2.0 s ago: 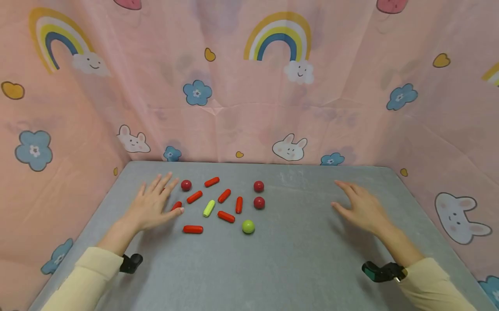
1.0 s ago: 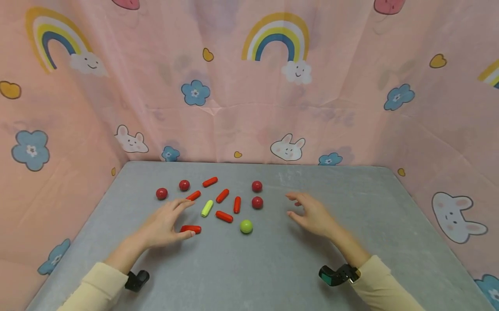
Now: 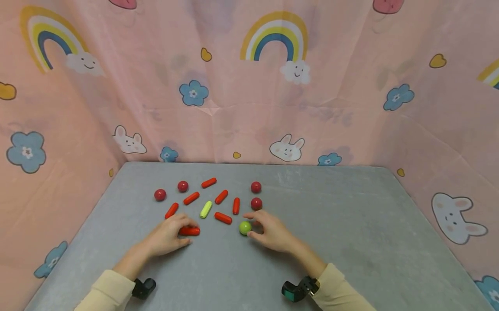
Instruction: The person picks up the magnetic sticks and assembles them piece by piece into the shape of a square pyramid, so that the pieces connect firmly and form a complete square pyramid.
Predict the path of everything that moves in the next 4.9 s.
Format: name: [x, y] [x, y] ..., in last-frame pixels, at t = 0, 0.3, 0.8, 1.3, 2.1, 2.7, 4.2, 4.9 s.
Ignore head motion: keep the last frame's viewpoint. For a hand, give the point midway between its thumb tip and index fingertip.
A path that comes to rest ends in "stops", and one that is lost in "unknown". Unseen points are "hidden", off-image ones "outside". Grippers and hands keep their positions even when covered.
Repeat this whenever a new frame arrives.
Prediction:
green magnetic ball: [246, 228] [245, 228] [245, 228] [250, 225] [263, 224] [267, 224] [272, 225] [272, 224]
red magnetic stick: [189, 232] [190, 231] [191, 231] [203, 230] [234, 225] [248, 224] [258, 225] [257, 225]
left hand: [203, 233] [202, 231] [203, 230] [215, 230] [245, 225] [258, 224] [265, 218] [266, 202]
right hand: [253, 224] [249, 226] [248, 227] [254, 225] [268, 223] [271, 223] [275, 223] [275, 224]

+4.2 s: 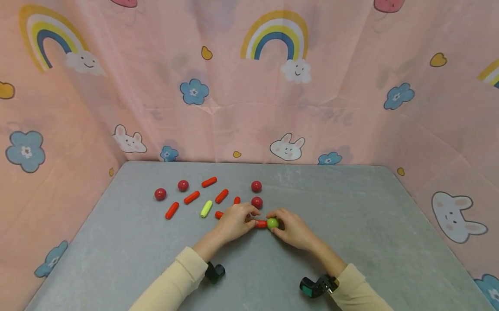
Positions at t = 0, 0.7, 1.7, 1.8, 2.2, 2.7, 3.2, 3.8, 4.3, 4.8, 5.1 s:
green magnetic ball: [273, 224] [273, 223] [273, 224] [273, 224] [273, 223] [273, 223] [273, 224] hidden hidden [287, 237] [290, 236]
red magnetic stick: [259, 224] [258, 224] [258, 224] [258, 224] [258, 224] [258, 223] [258, 224] [263, 227] [266, 225] [277, 220] [283, 219]
dark red magnetic ball: [257, 202] [257, 202] [255, 205] [253, 206] [245, 211] [240, 222] [242, 223] [248, 223] [253, 218] [269, 211] [278, 209]
left hand: [265, 217] [266, 201] [265, 204] [264, 205] [255, 211] [251, 221] [253, 222] [258, 222] [255, 218] [240, 212] [236, 213]
right hand: [276, 223] [276, 223] [276, 222] [276, 222] [276, 222] [276, 222] [274, 223] [267, 226] [269, 225] [282, 220] [288, 218]

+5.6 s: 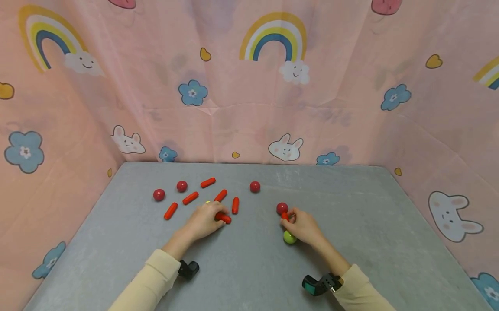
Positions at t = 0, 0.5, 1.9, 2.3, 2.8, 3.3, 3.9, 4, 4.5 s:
green magnetic ball: [290, 237] [290, 238] [277, 245] stops
red magnetic stick: [285, 219] [285, 219] [273, 226] [271, 227] stops
dark red magnetic ball: [282, 208] [282, 208] [270, 215] stops
red magnetic stick: [223, 218] [225, 219] [255, 216] stops
left hand: [234, 217] [237, 219] [264, 214] [265, 214] [264, 214] [264, 214] [262, 210] [260, 207] [261, 190]
right hand: [291, 219] [291, 220] [279, 226] [278, 227] [280, 215] [275, 213] stops

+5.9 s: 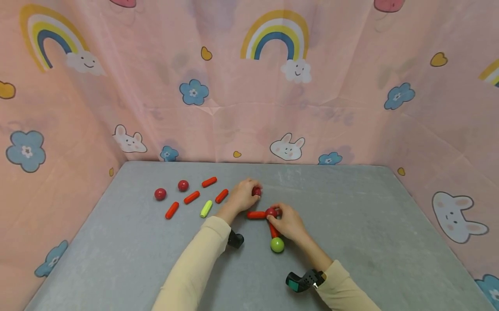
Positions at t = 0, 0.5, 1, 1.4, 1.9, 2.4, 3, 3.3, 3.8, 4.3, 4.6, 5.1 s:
green magnetic ball: [278, 245] [278, 246] [279, 247] [279, 248] [278, 249] [280, 248] [280, 247] [271, 244] [258, 239] [254, 238] [247, 236] [242, 237]
red magnetic stick: [274, 230] [275, 230] [275, 232] [276, 233] [275, 233] [276, 233] [281, 231] [278, 229] [271, 230] [268, 231] [263, 234] [259, 237]
dark red magnetic ball: [271, 213] [273, 214] [274, 215] [273, 215] [273, 216] [274, 216] [283, 215] [285, 214] [284, 216] [281, 227] [278, 233] [274, 237]
red magnetic stick: [257, 215] [257, 216] [258, 216] [258, 218] [257, 218] [258, 219] [268, 214] [271, 211] [271, 209] [270, 210] [271, 215] [272, 219]
dark red magnetic ball: [257, 192] [247, 194] [240, 204] [239, 214] [241, 219] [242, 219] [253, 210] [258, 204] [262, 201] [263, 202] [267, 204] [269, 208]
left hand: [268, 191] [260, 193] [251, 202] [251, 213] [253, 219] [255, 218] [257, 218] [265, 230] [272, 238] [267, 237] [261, 237] [255, 236]
right hand: [276, 212] [277, 214] [278, 215] [278, 215] [277, 216] [276, 215] [285, 214] [287, 215] [285, 217] [279, 212] [278, 217] [278, 221]

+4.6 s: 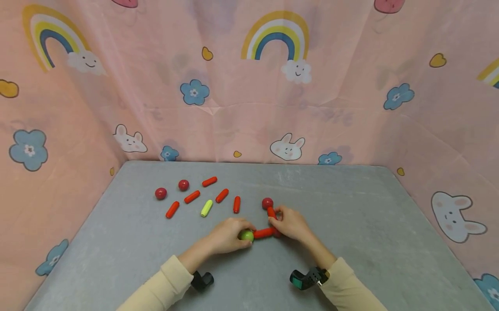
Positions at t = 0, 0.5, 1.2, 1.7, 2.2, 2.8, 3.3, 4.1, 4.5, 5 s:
red magnetic stick: [271, 214] [272, 219] [271, 220] [270, 220] [270, 220] [270, 221] stops
red magnetic stick: [237, 205] [237, 205] [237, 205] [237, 203] [240, 204] [253, 208] stops
left hand: [261, 236] [256, 236] [247, 208] [248, 201] [248, 204] [259, 206] [263, 207] [263, 208] [262, 208] [254, 204]
right hand: [278, 216] [278, 221] [277, 222] [277, 222] [277, 222] [277, 222] [276, 222] [274, 205] stops

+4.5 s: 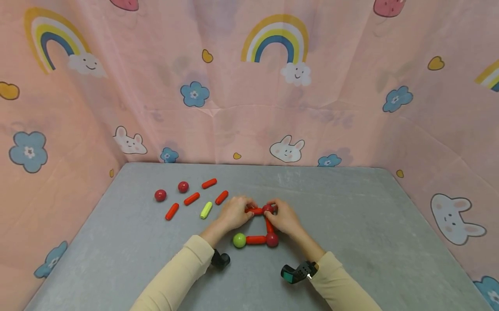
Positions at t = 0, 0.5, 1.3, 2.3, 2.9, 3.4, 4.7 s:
dark red magnetic ball: [183, 187] [183, 187] hidden [184, 187] [192, 184] [209, 193] [240, 212]
left hand: [262, 210] [254, 205] [211, 180] [195, 185] [204, 182] [220, 192] [249, 211]

